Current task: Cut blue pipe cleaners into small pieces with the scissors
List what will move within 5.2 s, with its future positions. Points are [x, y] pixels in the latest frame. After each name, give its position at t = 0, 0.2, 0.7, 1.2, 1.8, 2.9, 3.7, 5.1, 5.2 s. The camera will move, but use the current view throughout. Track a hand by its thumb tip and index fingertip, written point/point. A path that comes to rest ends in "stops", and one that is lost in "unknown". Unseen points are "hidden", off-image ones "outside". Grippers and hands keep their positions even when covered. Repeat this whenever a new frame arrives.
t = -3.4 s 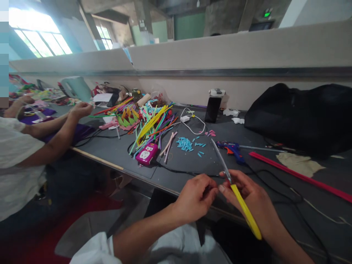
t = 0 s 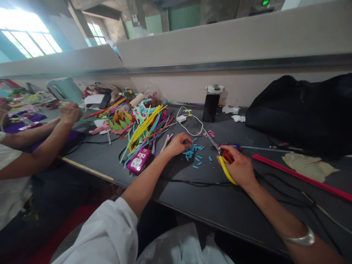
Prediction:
scissors with yellow and red handles: [221, 155] [221, 155] [222, 154] [217, 160] [223, 157] [231, 151] [226, 152] stops
short blue pipe cleaner piece: hidden hidden [197, 143] [212, 157] [214, 159] [216, 156] [205, 141] [216, 154] [215, 154]
left hand: [190, 145]/[193, 145] [191, 141]/[192, 141] [197, 145]/[199, 142] [213, 159]/[211, 158] [214, 159]/[212, 158] [217, 159]/[214, 157] [206, 143]/[203, 142] [216, 156]/[213, 157] [215, 155]/[212, 156]

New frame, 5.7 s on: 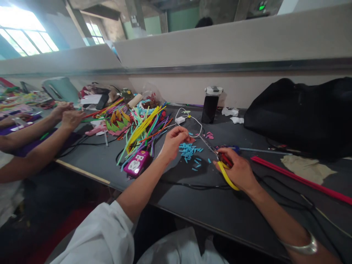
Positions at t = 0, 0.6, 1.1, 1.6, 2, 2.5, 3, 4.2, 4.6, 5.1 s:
short blue pipe cleaner piece: [190, 134] [192, 137] [193, 139] [193, 140] [193, 140] stops
left hand: [188, 134]/[188, 135] [191, 137]/[190, 137] [192, 139]/[190, 139] [193, 139]/[191, 139] [193, 139]/[190, 140] [192, 139]/[190, 140] [192, 140]/[191, 140] [189, 141]/[189, 143] stops
right hand: [216, 163]/[217, 153] [215, 165]/[215, 157] [215, 166]/[214, 159] [214, 166]/[214, 159] [214, 167]/[214, 160] [213, 167]/[214, 160] [213, 167]/[213, 161] [219, 166]/[214, 157] stops

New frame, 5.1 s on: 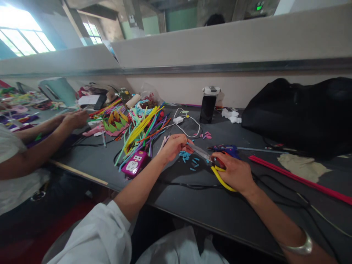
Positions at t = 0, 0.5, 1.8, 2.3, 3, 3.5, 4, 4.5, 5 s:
scissors with yellow and red handles: [213, 163] [213, 163] [213, 163] [213, 163] [213, 163] [218, 160] stops
left hand: [188, 144]/[185, 146] [187, 143]/[185, 145] [188, 142]/[187, 143] [189, 142]/[187, 143] [189, 143]/[187, 144] [189, 146]/[187, 147] [192, 168]/[192, 167] [185, 151]/[186, 150] [184, 161]/[185, 160]

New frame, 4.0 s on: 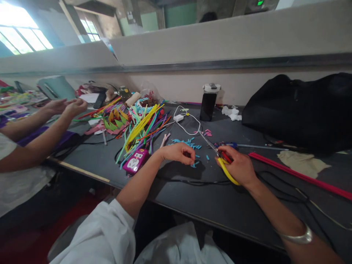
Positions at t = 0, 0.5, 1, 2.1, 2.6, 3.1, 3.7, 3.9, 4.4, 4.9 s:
left hand: [193, 165]/[192, 164] [185, 148]/[187, 147] [184, 158]/[186, 157] [187, 136]/[188, 129] [190, 138]/[189, 130] [190, 139]/[189, 131] stops

